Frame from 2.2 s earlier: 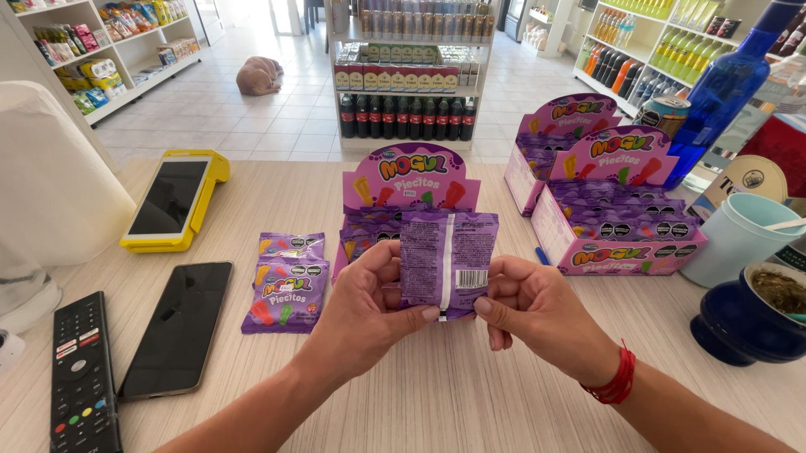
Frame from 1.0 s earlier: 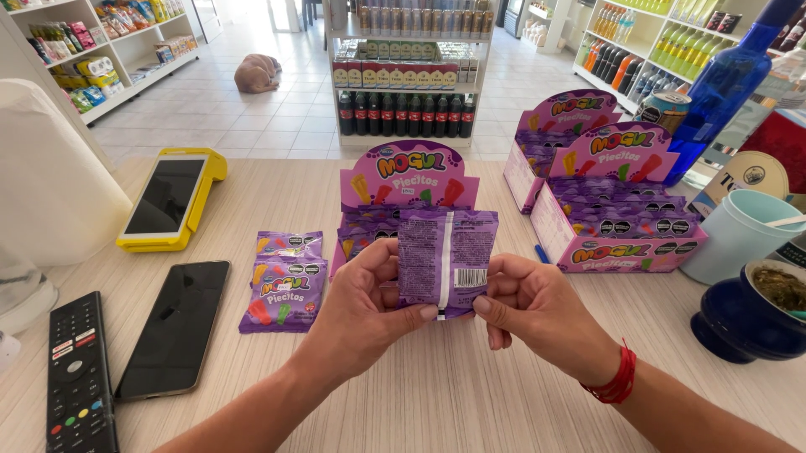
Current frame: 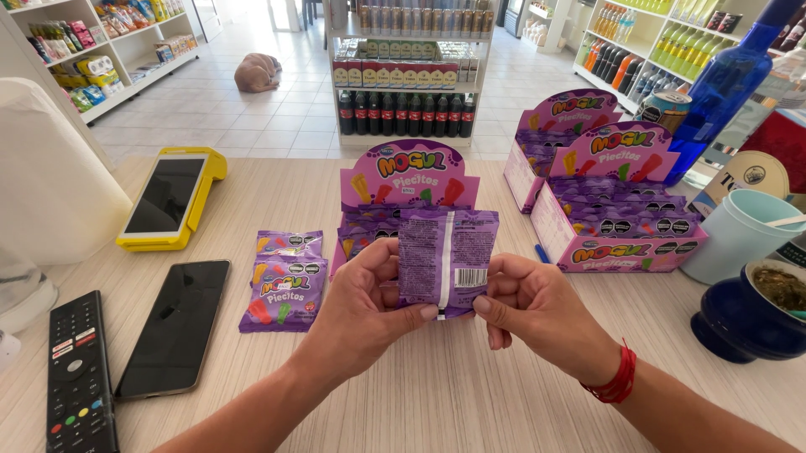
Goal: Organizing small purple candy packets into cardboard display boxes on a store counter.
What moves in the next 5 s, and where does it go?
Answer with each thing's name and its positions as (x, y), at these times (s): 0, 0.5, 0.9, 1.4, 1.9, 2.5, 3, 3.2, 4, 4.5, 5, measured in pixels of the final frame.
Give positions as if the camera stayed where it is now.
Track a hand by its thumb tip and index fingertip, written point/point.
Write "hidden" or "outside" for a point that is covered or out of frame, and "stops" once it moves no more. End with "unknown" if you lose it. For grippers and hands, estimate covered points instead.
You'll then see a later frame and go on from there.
purple Mogul candy packet: (447, 262) (446, 261) (448, 261) (449, 257) (442, 269) (317, 295) (267, 313) stops
purple Mogul candy packet: hidden hidden hidden hidden hidden (443, 252) (437, 252) (457, 221) (461, 265) (457, 272) (447, 275)
left hand: (443, 310)/(431, 257) (444, 309)/(431, 256) (443, 308)/(431, 255) (435, 298)/(417, 236) (453, 325)/(436, 304) (335, 280)/(330, 288) (273, 297)/(278, 279) (275, 260)/(280, 250) (432, 307)/(442, 265) (429, 293)/(441, 248) (410, 267)/(423, 245)
right hand: (473, 301)/(462, 284) (473, 302)/(463, 286) (475, 302)/(462, 282) (472, 307)/(465, 280) (459, 333)/(472, 308) (463, 301)/(462, 280) (475, 270)/(457, 256) (489, 254)/(480, 223) (495, 282)/(492, 223) (490, 279)/(483, 247) (486, 285)/(480, 248)

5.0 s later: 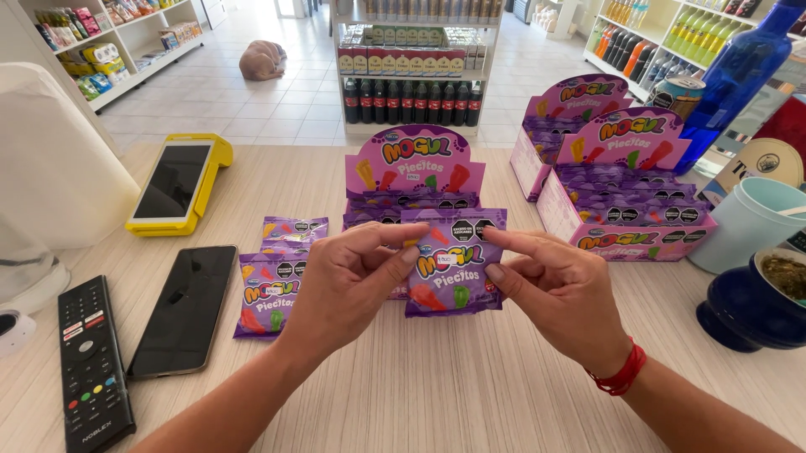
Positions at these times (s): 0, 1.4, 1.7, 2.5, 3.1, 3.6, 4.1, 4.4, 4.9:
purple Mogul candy packet: (453, 262) (460, 245) (464, 243) (464, 246) (465, 249) stops
left hand: (416, 253)/(429, 231) (435, 298)/(442, 214) (438, 292)/(406, 175) (436, 295)/(431, 232) (445, 302)/(440, 269) (446, 301)/(440, 268) (447, 302)/(439, 272) stops
right hand: (492, 273)/(487, 235) (477, 297)/(490, 205) (476, 296)/(477, 235) (471, 297)/(467, 267) (469, 301)/(464, 269) (469, 301)/(465, 274) (468, 301)/(465, 276) stops

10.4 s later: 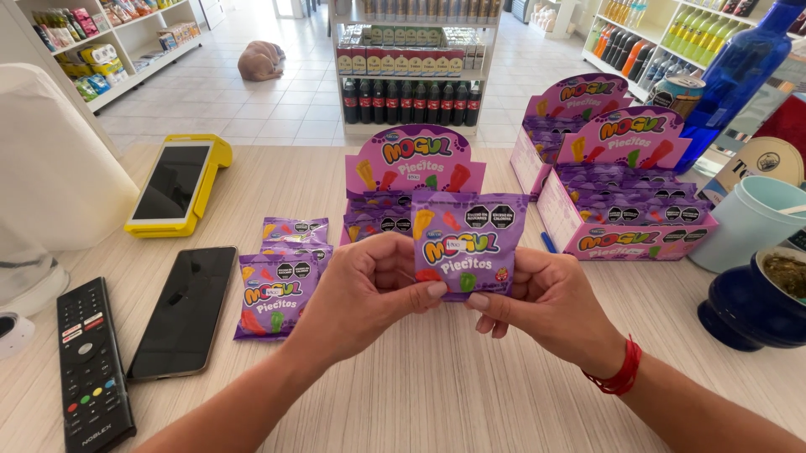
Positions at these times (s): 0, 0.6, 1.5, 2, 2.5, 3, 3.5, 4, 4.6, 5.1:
purple Mogul candy packet: (467, 247) (476, 281) (454, 247) stops
left hand: (445, 292)/(441, 265) (459, 315)/(467, 283) (440, 269)/(453, 255) (437, 269)/(447, 251) (436, 271)/(445, 255) (440, 274)/(449, 255) (451, 297)/(444, 260) stops
right hand: (471, 303)/(469, 283) (459, 327)/(489, 319) unknown

